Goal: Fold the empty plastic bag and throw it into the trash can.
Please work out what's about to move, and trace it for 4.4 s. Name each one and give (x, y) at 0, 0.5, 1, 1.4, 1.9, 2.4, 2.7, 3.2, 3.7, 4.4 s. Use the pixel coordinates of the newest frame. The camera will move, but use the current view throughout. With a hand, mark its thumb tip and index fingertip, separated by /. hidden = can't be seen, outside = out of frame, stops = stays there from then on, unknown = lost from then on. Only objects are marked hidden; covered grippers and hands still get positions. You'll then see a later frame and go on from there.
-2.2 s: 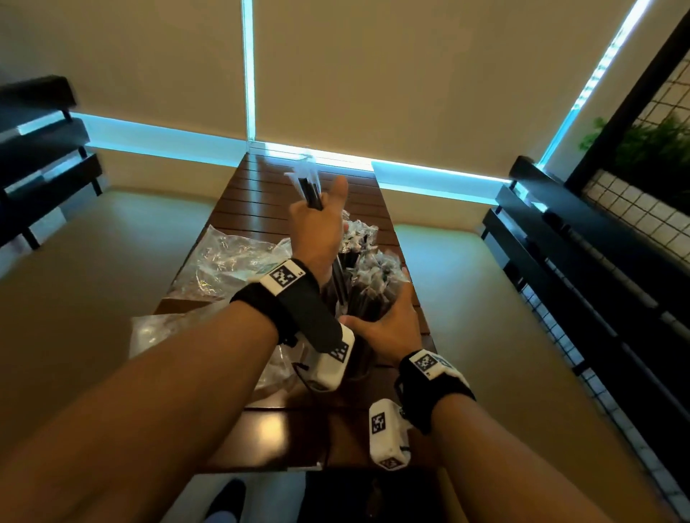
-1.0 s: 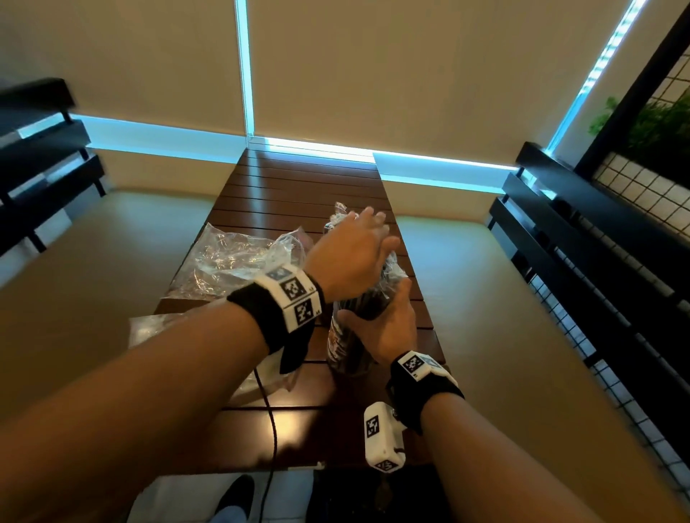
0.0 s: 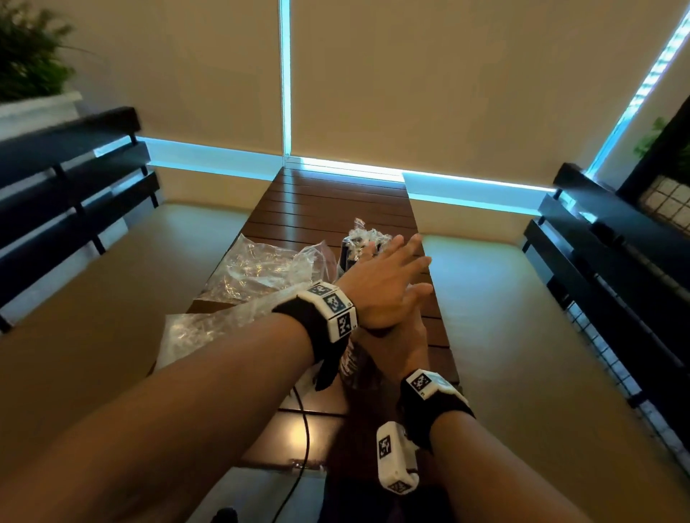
empty clear plastic bag: (221, 329) (221, 329) (221, 329) (227, 349) (221, 338) (198, 237) (222, 320) (233, 359) (236, 357) (240, 359)
printed cup of wrapped straws: (363, 340) (371, 347) (371, 324) stops
left hand: (426, 287)/(426, 256) (433, 311)/(419, 269) (277, 234)/(276, 244) (169, 369)/(159, 367) (163, 356)/(165, 351) (161, 238)/(155, 230) (197, 362)/(207, 351) (186, 400)/(186, 399) (208, 417)/(211, 395) (218, 367)/(203, 363)
right hand: (356, 324)/(388, 290) (366, 311)/(388, 290) (355, 247)/(366, 238) (243, 376)/(243, 353) (261, 363)/(264, 367) (222, 267)/(238, 221) (247, 356)/(235, 347) (256, 390)/(256, 385) (238, 421)/(258, 404) (262, 380)/(260, 374)

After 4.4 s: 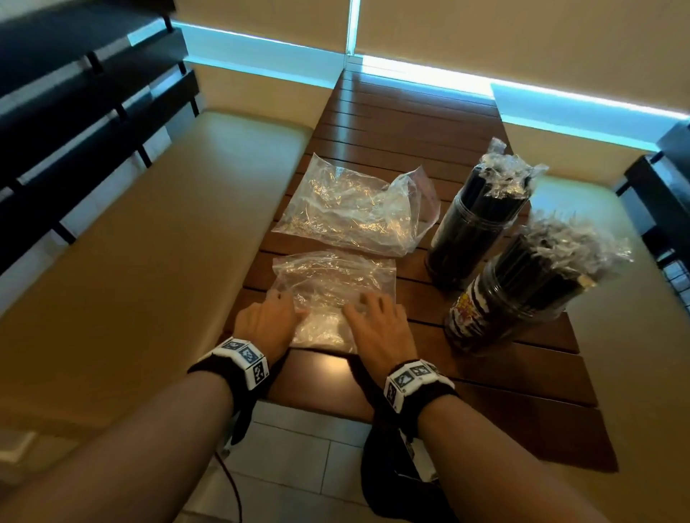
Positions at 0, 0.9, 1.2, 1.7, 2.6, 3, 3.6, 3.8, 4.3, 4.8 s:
empty clear plastic bag: (331, 302) (331, 303) (319, 302) (321, 301) (324, 251) (319, 237) (298, 209) (285, 230) (326, 221) (367, 226)
left hand: (306, 308)/(287, 301) (310, 288)/(299, 301) (299, 291)/(282, 285) (305, 287)/(297, 293) (298, 244)/(284, 250) (310, 261)/(315, 247) (293, 211)/(317, 218) (299, 195)/(318, 210) (331, 207)/(332, 212) (300, 202)/(272, 198)
right hand: (360, 329)/(354, 321) (345, 300)/(358, 308) (323, 329)/(334, 308) (341, 296)/(343, 288) (348, 268)/(345, 263) (324, 281)/(317, 275) (315, 269)/(316, 251) (307, 254)/(299, 246) (335, 211)/(349, 210) (386, 216)/(385, 208)

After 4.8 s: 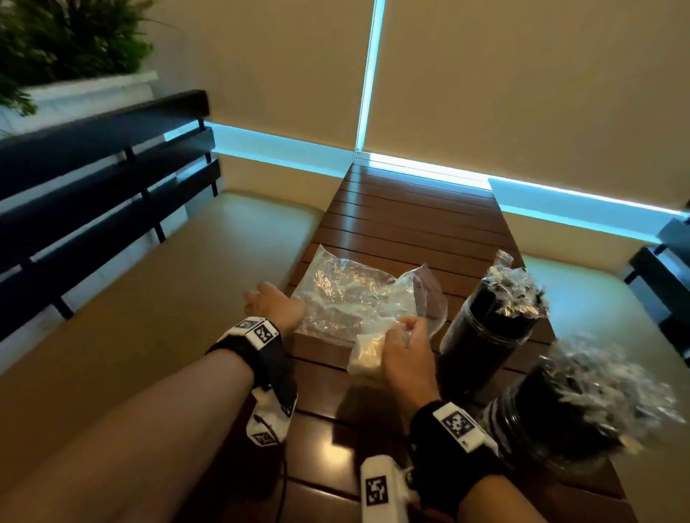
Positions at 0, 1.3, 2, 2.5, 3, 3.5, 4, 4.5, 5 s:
empty clear plastic bag: (370, 352) hidden hidden hidden (375, 499) (379, 491) (382, 483) (382, 477) (383, 470)
empty clear plastic bag: (364, 299) (311, 336) (314, 403) (301, 408) (303, 408) (298, 405) (301, 404) (299, 411) (305, 427)
left hand: (302, 301)/(274, 295) (279, 372)/(300, 353) (276, 424)/(274, 417) (276, 465)/(296, 438) (274, 419)/(280, 412) (282, 463)/(289, 439) (290, 443)/(282, 417) (261, 412)/(253, 390) (301, 459)/(292, 427)
right hand: (391, 329)/(389, 318) (355, 385)/(351, 359) (362, 439)/(368, 440) (332, 460)/(336, 444) (349, 431)/(354, 432) (344, 423)/(356, 403) (354, 420)/(348, 421) (343, 425)/(337, 402) (353, 431)/(347, 437)

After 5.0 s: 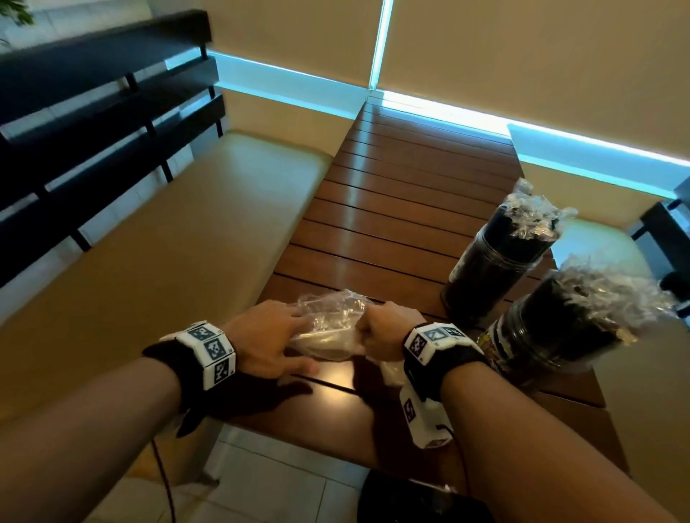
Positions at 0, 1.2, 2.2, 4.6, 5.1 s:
empty clear plastic bag: (392, 373) (358, 352) (350, 263) (456, 512) (456, 512)
empty clear plastic bag: (329, 324) (328, 291) (336, 196) (451, 503) (451, 503)
left hand: (321, 359)/(310, 337) (304, 287)/(310, 283) (372, 224)/(384, 196) unknown
right hand: (366, 341)/(361, 347) (353, 292)/(357, 284) (431, 84)/(376, 151) unknown

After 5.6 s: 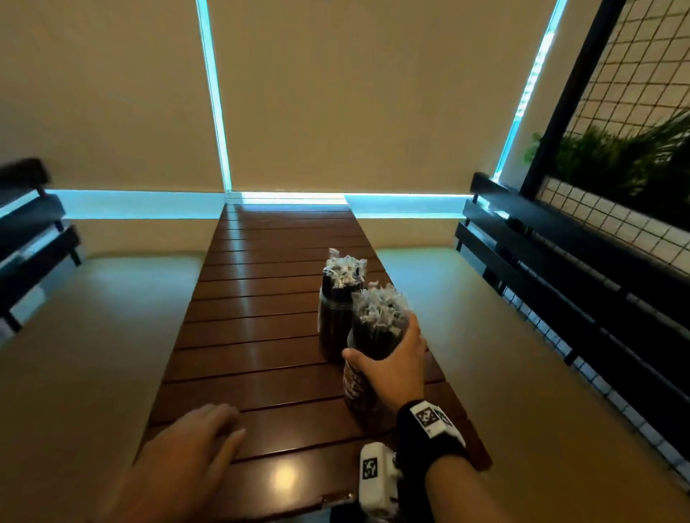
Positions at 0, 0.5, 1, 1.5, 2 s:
printed cup of wrapped straws: (361, 339) (370, 338) (372, 319) (340, 273) (329, 251)
clear cup of wrapped black straws: (340, 304) (339, 296) (316, 302) (291, 277) (291, 255)

